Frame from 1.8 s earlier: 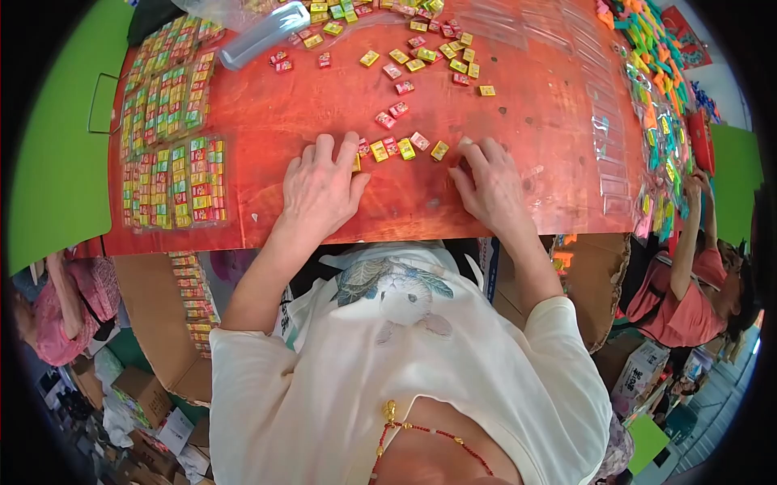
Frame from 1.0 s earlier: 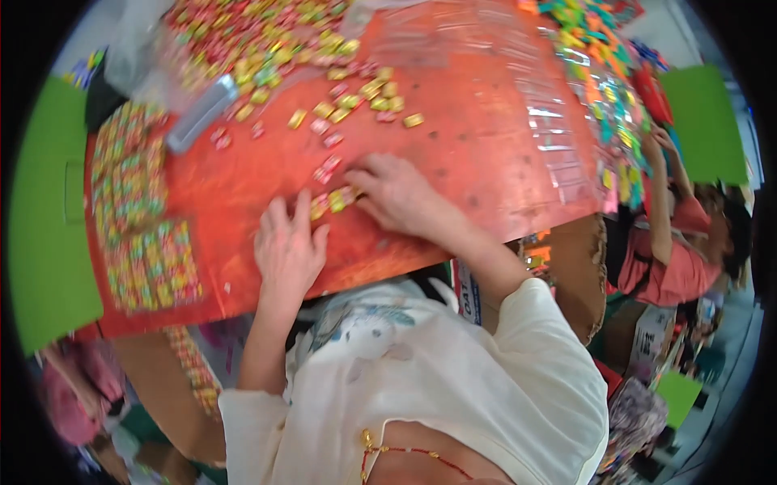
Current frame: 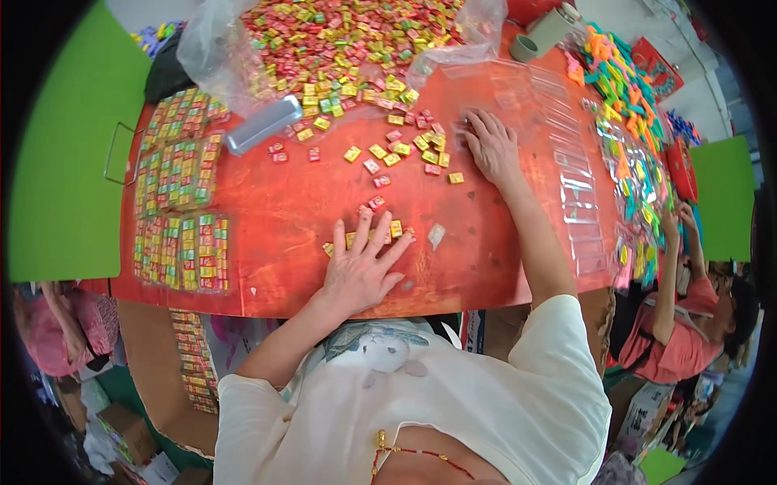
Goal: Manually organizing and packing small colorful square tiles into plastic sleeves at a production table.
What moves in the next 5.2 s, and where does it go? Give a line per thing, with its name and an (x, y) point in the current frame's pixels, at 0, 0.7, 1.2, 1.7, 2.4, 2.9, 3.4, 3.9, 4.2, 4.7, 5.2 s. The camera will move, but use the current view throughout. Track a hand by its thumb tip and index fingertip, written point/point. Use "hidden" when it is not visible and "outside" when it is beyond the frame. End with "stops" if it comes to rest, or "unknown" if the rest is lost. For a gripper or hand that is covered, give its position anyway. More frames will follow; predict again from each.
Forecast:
row of red and yellow tiles: (368, 239) (368, 239) (368, 239) (368, 223) (378, 220) (414, 243) (414, 246) (409, 248) stops
clear plastic sleeve: (471, 127) (442, 270) (388, 275) (388, 275) (388, 275) (388, 275) (411, 253) (406, 256) (403, 256) (404, 251) (405, 250)
clear plastic sleeve: hidden (435, 279) (404, 289) stops
clear plastic sleeve: hidden (431, 289) (407, 302) stops
left hand: (397, 278)/(409, 235) (395, 261)/(408, 223) (336, 258)/(333, 214) (366, 240)/(362, 216) (373, 230)/(365, 215) (412, 256)/(406, 232) (415, 272)/(412, 222) (387, 250)/(380, 206) (381, 262)/(378, 225) (398, 266)/(387, 221) (396, 265)/(375, 219)
right hand: (467, 135)/(471, 114) (422, 307)/(421, 271) (410, 254)/(405, 224) (386, 225)/(386, 207) (397, 218)/(386, 206) (438, 241)/(424, 222) (444, 237)/(434, 218) (447, 238)/(440, 219) (412, 265)/(399, 244) stops

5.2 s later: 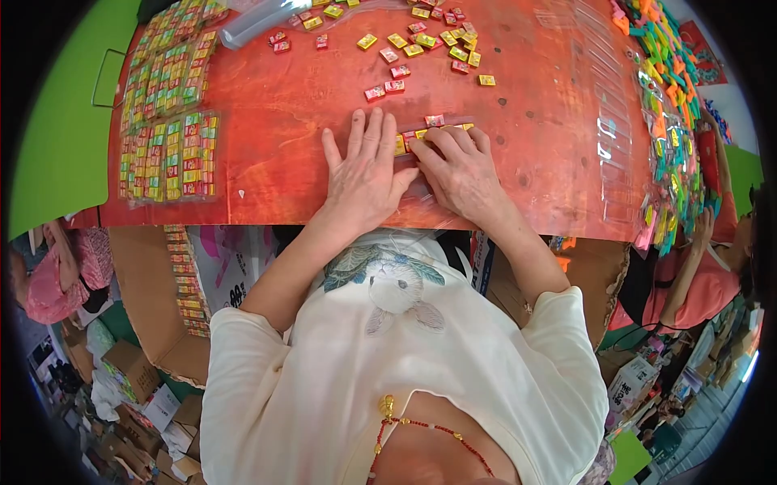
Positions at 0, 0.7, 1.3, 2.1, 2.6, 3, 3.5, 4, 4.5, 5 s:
row of red and yellow tiles: (425, 138) (424, 132) (336, 118) (235, 143) stops
clear plastic sleeve: (425, 138) (424, 132) (333, 118) (235, 143) stops
clear plastic sleeve: (419, 194) (419, 194) (401, 188) (411, 127) (415, 118) (412, 100) (384, 98) stops
clear plastic sleeve: (419, 212) (419, 212) (407, 193) (413, 139) (431, 197) (441, 155) stops
left hand: (409, 171)/(387, 116) (389, 153)/(390, 115) (331, 153)/(328, 118) (388, 153)/(392, 115) (382, 147)/(383, 99) (364, 82)/(355, 44) (344, 52)/(351, 38) (350, 90)/(346, 76) (360, 83)/(355, 65) (371, 71)/(363, 58)
right hand: (427, 167)/(417, 142) (464, 133)/(458, 112) (448, 181)/(438, 154) (443, 136)/(442, 113) (431, 228)/(418, 191) (445, 127)/(450, 99) (433, 70)/(429, 55) (382, 85)/(386, 72) (381, 61)/(389, 54) (391, 66)/(392, 62)

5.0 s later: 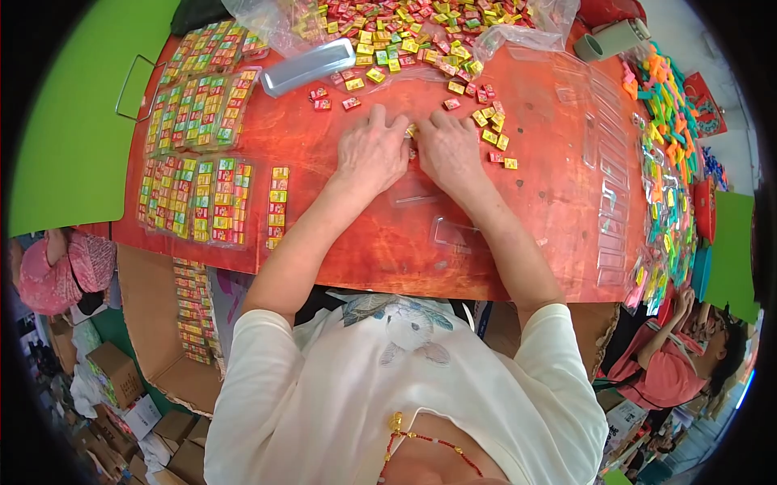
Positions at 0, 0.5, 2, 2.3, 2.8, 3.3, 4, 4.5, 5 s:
row of red and yellow tiles: (408, 133) (403, 136) (397, 134) (397, 134) (408, 133) (407, 128) (397, 127) (391, 127) (408, 129)
left hand: (404, 141)/(398, 126) (405, 160)/(392, 128) (371, 161)/(369, 142) (376, 161)/(365, 126) (378, 154)/(377, 128) (381, 144)/(387, 114) (373, 156)/(364, 127) (382, 150)/(368, 122) (391, 146)/(390, 122)
right hand: (423, 137)/(423, 133) (440, 134)/(447, 130) (412, 102)/(414, 89) (396, 79)/(409, 76) (435, 144)/(442, 123) (420, 137)/(418, 117) (404, 151)/(405, 145) (403, 130)/(400, 117) (427, 143)/(426, 115)

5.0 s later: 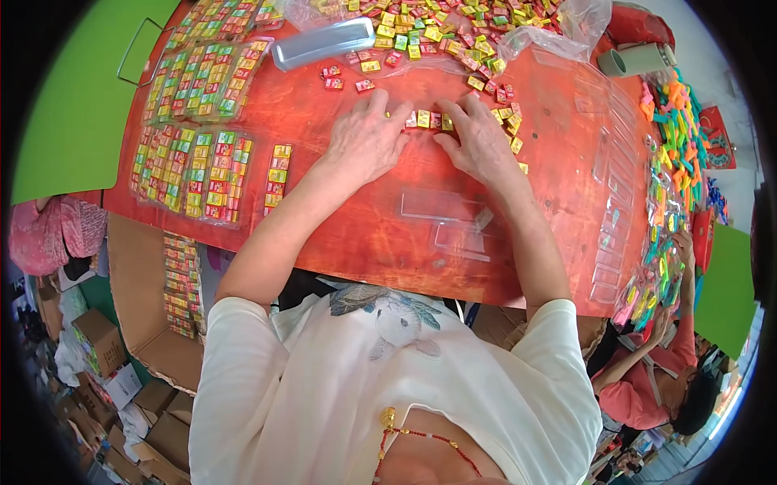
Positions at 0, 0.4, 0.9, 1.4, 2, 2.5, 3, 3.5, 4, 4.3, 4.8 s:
row of red and yellow tiles: (421, 119) (424, 120) (421, 127) (418, 128) (459, 203) (453, 206) (443, 205) (429, 197) stops
clear plastic sleeve: (438, 205) (438, 205) (438, 205) (438, 205) (438, 205) (454, 208) (445, 204) (430, 196) (432, 195) stops
left hand: (401, 134)/(403, 110) (410, 127)/(410, 113) (390, 148)/(395, 98) (395, 141)/(403, 122) (425, 207)/(443, 188) (434, 224)/(449, 178) (425, 209)/(430, 162) (396, 194)/(402, 180) (408, 177)/(412, 166) (406, 192)/(392, 175) (419, 212)/(427, 163)
right hand: (439, 136)/(441, 107) (440, 129)/(435, 105) (445, 141)/(439, 106) (429, 136)/(423, 116) (468, 209)/(467, 188) (472, 218)/(470, 196) (465, 221)/(460, 198) (464, 212)/(456, 191) (464, 211)/(456, 190) (464, 211)/(457, 190) (451, 204)/(443, 180)

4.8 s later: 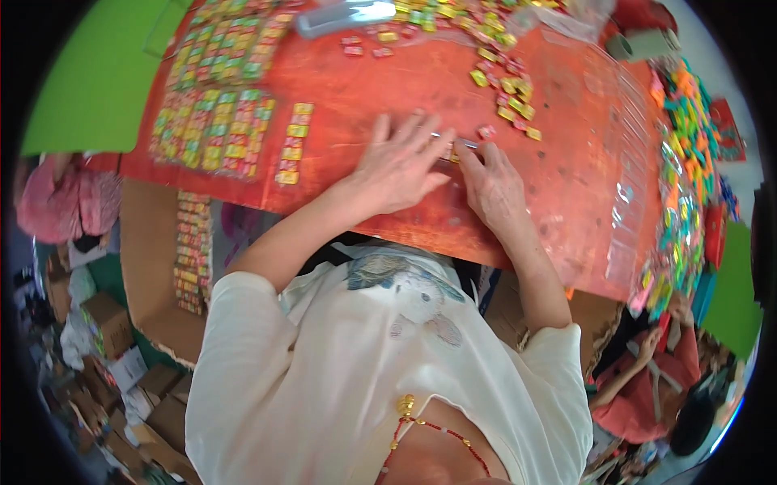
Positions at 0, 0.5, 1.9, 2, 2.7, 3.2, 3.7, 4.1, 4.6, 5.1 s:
row of red and yellow tiles: (447, 153) (376, 130) (285, 133) stops
clear plastic sleeve: (447, 149) (376, 130) (285, 133) stops
left hand: (434, 174)/(443, 126) (370, 150)/(370, 113) (440, 103)/(446, 68) (465, 87)/(475, 60) (437, 106)/(435, 87) (436, 132)/(427, 114) (446, 123)/(439, 109) (416, 101)/(409, 77) (416, 110)/(422, 78) (412, 125)/(420, 96)
right hand: (466, 168)/(458, 143) (453, 126)/(446, 99) (514, 121)/(523, 108) (509, 110)/(517, 98) (477, 138)/(491, 134) (472, 109)/(475, 93) (479, 107)/(489, 100) (450, 45)/(453, 28) (435, 58)/(431, 38) (473, 130)/(473, 107)

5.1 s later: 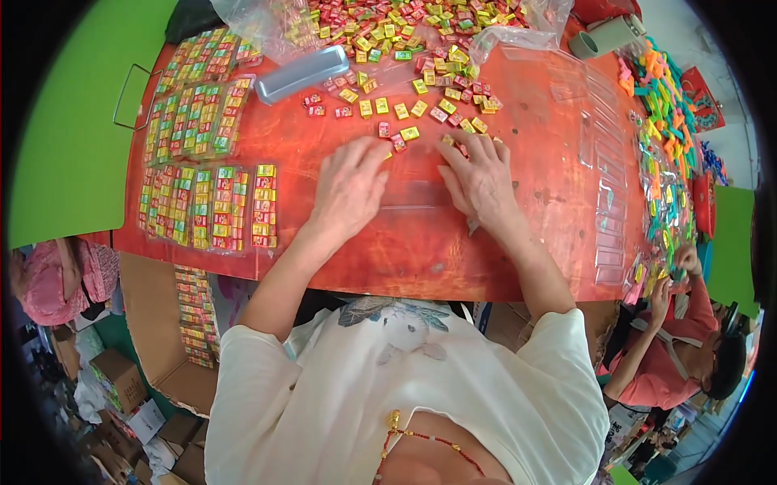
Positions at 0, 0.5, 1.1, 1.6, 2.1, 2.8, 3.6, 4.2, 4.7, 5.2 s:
row of red, yellow and green tiles: hidden hidden hidden (396, 153) (389, 155) (389, 155) (407, 151) (410, 146) (401, 148) (414, 189)
left hand: (384, 178)/(387, 147) (376, 165)/(370, 145) (382, 136)/(372, 123) (389, 132)/(381, 118) (363, 164)/(352, 149) (361, 81)/(355, 69) (394, 166)/(387, 142) (398, 164)/(391, 127) (387, 165)/(386, 145) (381, 201)/(398, 176)
right hand: (444, 171)/(441, 148) (419, 161)/(414, 148) (417, 145)/(415, 130) (412, 156)/(420, 143) (413, 120)/(410, 107) (413, 81)/(412, 72) (425, 137)/(433, 126) (437, 141)/(437, 122) (418, 153)/(412, 132) (431, 197)/(431, 178)

